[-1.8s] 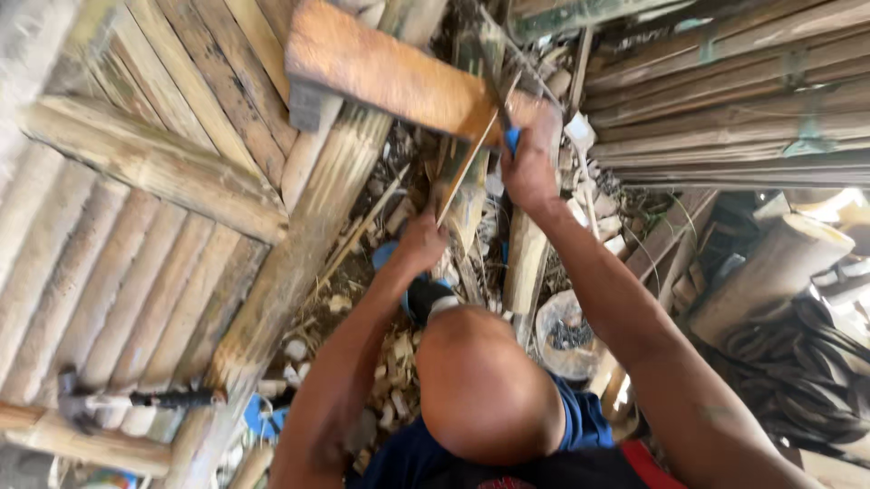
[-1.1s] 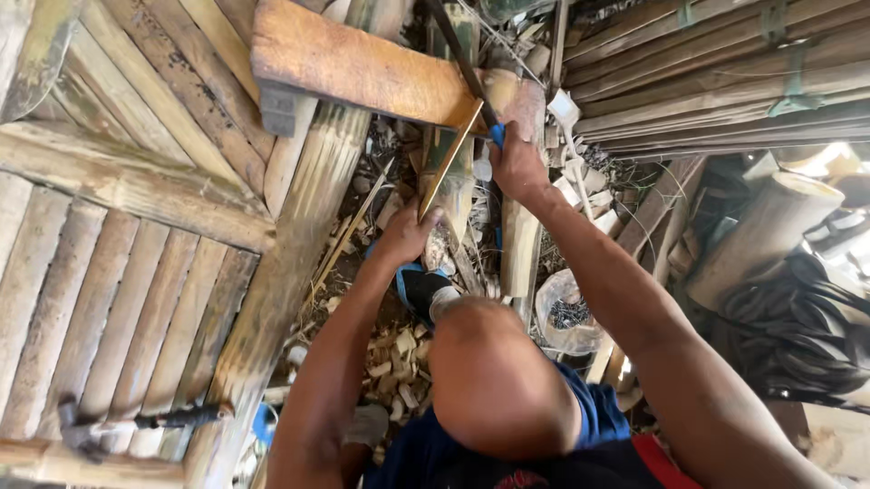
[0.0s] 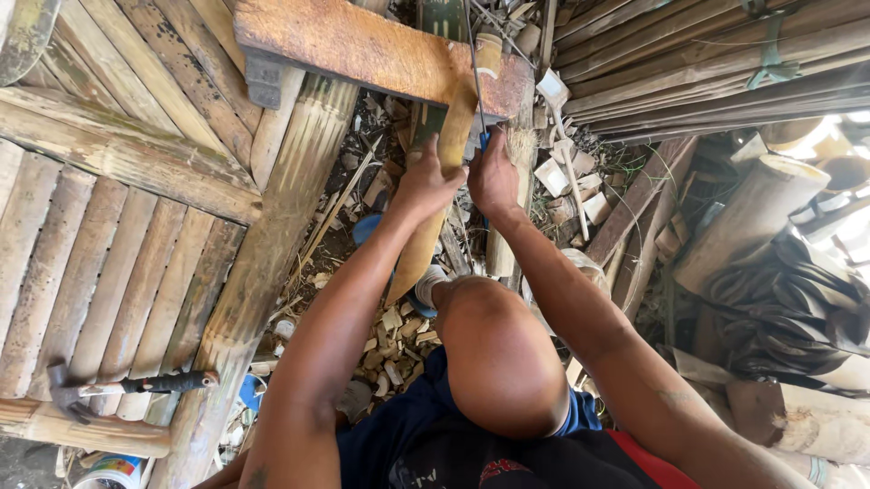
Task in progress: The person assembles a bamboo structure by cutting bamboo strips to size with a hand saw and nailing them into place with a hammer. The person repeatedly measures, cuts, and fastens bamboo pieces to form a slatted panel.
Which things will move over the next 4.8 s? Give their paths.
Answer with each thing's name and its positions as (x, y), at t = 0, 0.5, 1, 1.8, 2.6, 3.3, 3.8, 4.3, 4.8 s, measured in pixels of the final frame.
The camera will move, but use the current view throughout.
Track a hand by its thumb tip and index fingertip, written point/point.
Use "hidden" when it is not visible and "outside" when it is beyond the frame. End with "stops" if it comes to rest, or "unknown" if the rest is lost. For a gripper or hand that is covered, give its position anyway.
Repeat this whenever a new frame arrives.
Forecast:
tapered bamboo strip: (435, 197) (440, 207) (441, 205) (434, 204) (425, 203) (444, 210) (436, 205) (431, 210) (424, 216)
blue-handled machete: (476, 79) (479, 65) (457, 66) (464, 70) (483, 72) (466, 80) (472, 75) (462, 75) (465, 72)
left hand: (465, 169)/(430, 137) (461, 159)/(451, 160) (454, 141)/(453, 164) (457, 150)/(450, 159) (450, 161)/(438, 154) (459, 143)/(453, 160) (455, 146)/(452, 160) (451, 156)/(448, 161) (448, 155)/(443, 154)
right hand: (477, 155)/(493, 137) (484, 147)/(495, 128) (468, 146)/(482, 135) (478, 137)/(492, 125) (491, 134)/(509, 124) (470, 147)/(486, 129) (476, 138)/(490, 124) stops

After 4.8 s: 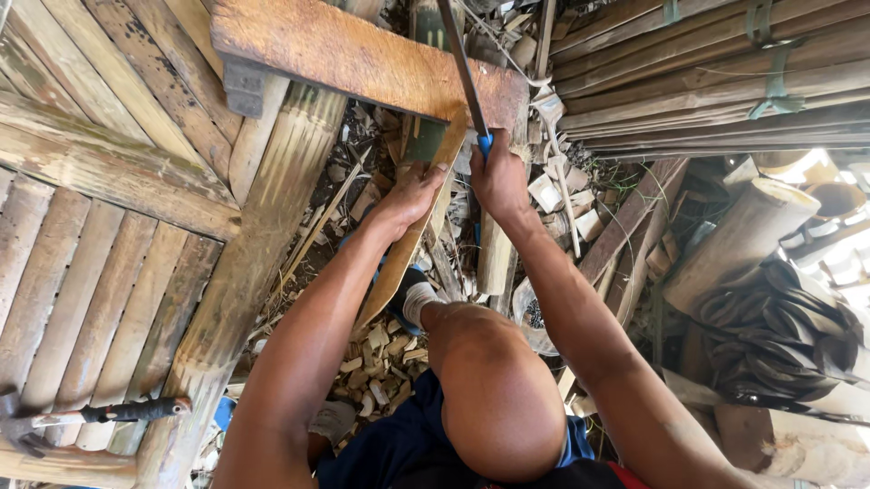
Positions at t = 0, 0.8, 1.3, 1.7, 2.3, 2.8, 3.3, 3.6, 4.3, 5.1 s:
tapered bamboo strip: (415, 224) (408, 212) (343, 185) (335, 171) (288, 181) outside outside outside outside (56, 237)
blue-handled machete: (465, 76) (467, 67) (466, 105) (464, 91) (473, 53) (512, 85) stops
claw hammer: (84, 416) (84, 416) (84, 416) (84, 416) (84, 416) (84, 416) (84, 416) (84, 416) (84, 416) outside
left hand: (443, 162)/(437, 160) (438, 167)/(430, 163) (407, 165)/(388, 126) (402, 158)/(378, 144) (363, 168)/(354, 124) (30, 256)/(62, 222) (40, 263)/(43, 213) (45, 247)/(28, 205) (50, 248)/outside outside
right hand: (475, 146)/(491, 134) (478, 139)/(493, 125) (483, 173)/(490, 164) (482, 143)/(491, 146) (489, 120)/(509, 109) (204, 244)/(177, 226) (144, 277)/(106, 249) (150, 263)/(120, 245) (145, 229)/(115, 225) (74, 428)/(41, 421)

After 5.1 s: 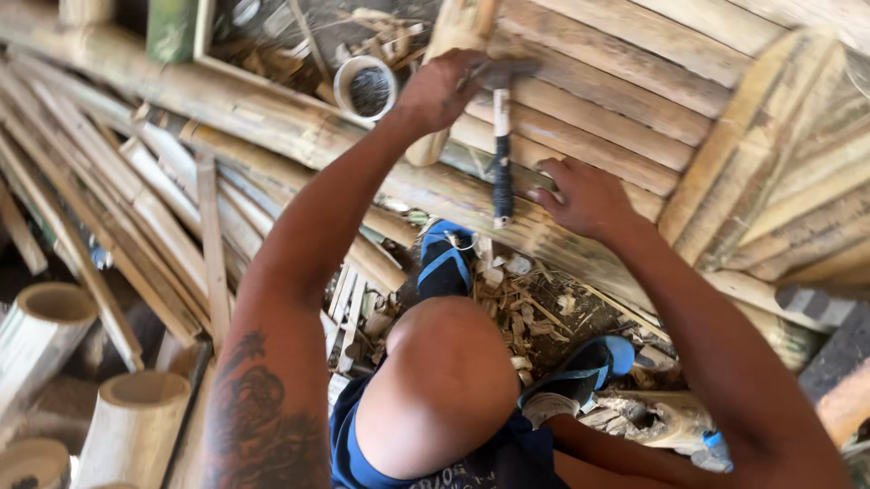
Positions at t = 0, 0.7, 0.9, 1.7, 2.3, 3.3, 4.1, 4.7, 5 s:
tapered bamboo strip: (727, 129) (727, 129) (727, 129) (727, 129) (727, 129) (727, 129) (727, 129) outside outside
claw hammer: (502, 133) (358, 185) (358, 185) (358, 185) (358, 185) (490, 123) (750, 70) outside outside
clear plastic bag of nails: outside outside outside outside outside (535, 209) stops
left hand: (479, 81)/(481, 57) (662, 315)/(685, 305) outside outside outside (512, 285)/(510, 285) (638, 135)/(663, 117) (758, 10)/outside (766, 9)/(762, 7)
right hand: (540, 197)/(540, 171) (650, 353)/(658, 317) (689, 469)/(690, 447) outside outside (508, 201)/(513, 196) (715, 104)/(731, 109) (849, 95)/(848, 111) (846, 92)/outside

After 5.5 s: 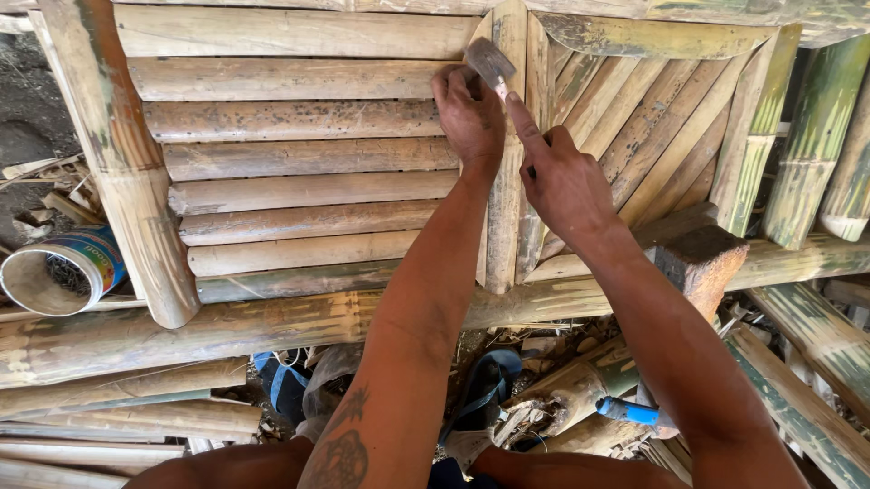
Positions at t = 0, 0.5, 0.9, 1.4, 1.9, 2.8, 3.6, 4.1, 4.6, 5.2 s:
tapered bamboo strip: (483, 147) (483, 144) (482, 147) (479, 143) (478, 146) (477, 171) (478, 235) stops
claw hammer: (517, 115) (505, 113) (504, 96) (510, 96) (540, 90) (529, 119) (532, 326) (535, 332) (549, 317) (531, 319)
left hand: (482, 78)/(477, 79) (486, 77)/(474, 72) (481, 69)/(476, 68) (466, 74)/(453, 54) (480, 233)/(476, 165) (478, 269)/(478, 185) (368, 352)/(365, 349) (367, 408)/(374, 386) (465, 251)/(469, 242) (478, 226)/(470, 222)
right hand: (530, 167)/(518, 96) (527, 154)/(504, 88) (524, 156)/(508, 77) (527, 152)/(522, 82) (554, 148)/(550, 75) (531, 162)/(536, 93) (520, 333)/(534, 286) (520, 337)/(537, 292) (543, 316)/(555, 275) (536, 316)/(537, 281)

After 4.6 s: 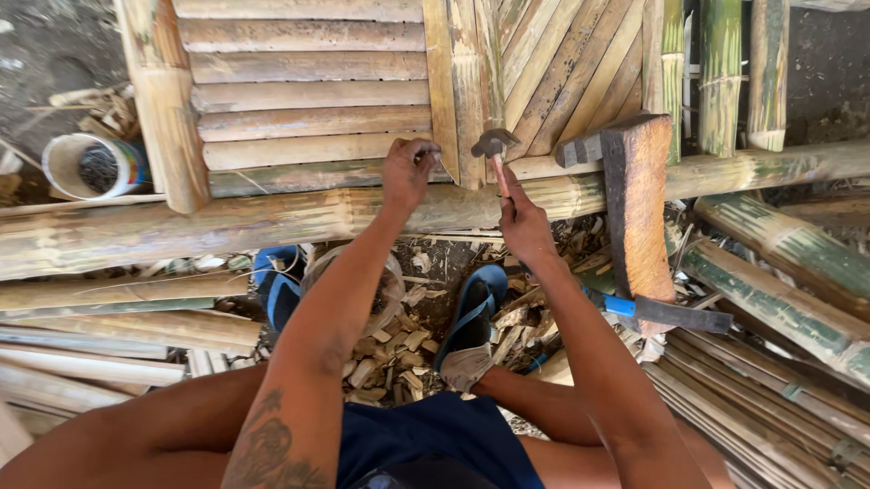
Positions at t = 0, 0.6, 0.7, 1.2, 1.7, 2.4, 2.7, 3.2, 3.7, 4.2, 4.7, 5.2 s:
claw hammer: (503, 183) (480, 156) (476, 149) (459, 157) (463, 158) (483, 154) (497, 173) (497, 176) (465, 165) (452, 176) (461, 153) (465, 192)
left hand: (436, 155)/(438, 146) (448, 148)/(441, 145) (448, 145)/(441, 144) (447, 147)/(438, 139) (445, 150)/(440, 143) (443, 153)/(438, 153) (434, 147)/(436, 139) (445, 147)/(442, 145) (445, 155)/(439, 144) (442, 149)/(433, 140) (447, 160)/(438, 151) (437, 169)/(428, 162)
right hand: (504, 203)/(508, 165) (493, 187)/(488, 145) (492, 188)/(484, 144) (481, 194)/(465, 151) (485, 197)/(468, 155) (498, 188)/(492, 148) (504, 200)/(508, 163) (506, 204)/(511, 167) (487, 203)/(467, 160) (477, 205)/(454, 162) (485, 201)/(469, 153) (492, 201)/(463, 168)

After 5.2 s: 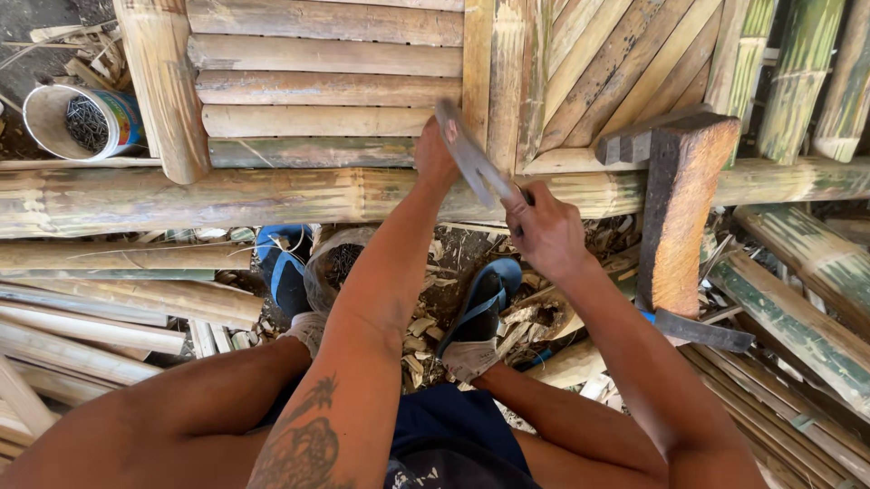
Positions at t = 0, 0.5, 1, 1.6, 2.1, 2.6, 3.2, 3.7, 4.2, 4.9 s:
claw hammer: (500, 183) (512, 145) (519, 144) (526, 152) (543, 119) (555, 157) (555, 157) (555, 157) (559, 126) (541, 71)
left hand: (460, 142)/(450, 132) (463, 146)/(454, 139) (463, 150)/(452, 140) (464, 145)/(452, 138) (461, 122)/(439, 89) (365, 57)/(366, 42) (344, 260)/(350, 255) (361, 278)/(360, 277) (407, 281)/(406, 279) (481, 41)/(474, 36)
right hand: (523, 189)/(497, 150) (525, 182)/(512, 135) (523, 186)/(518, 137) (527, 185)/(522, 141) (539, 156)/(555, 116) (457, 184)/(461, 154) (429, 211)/(428, 189) (506, 189)/(507, 168) (545, 165)/(570, 124) (546, 123)/(553, 94)

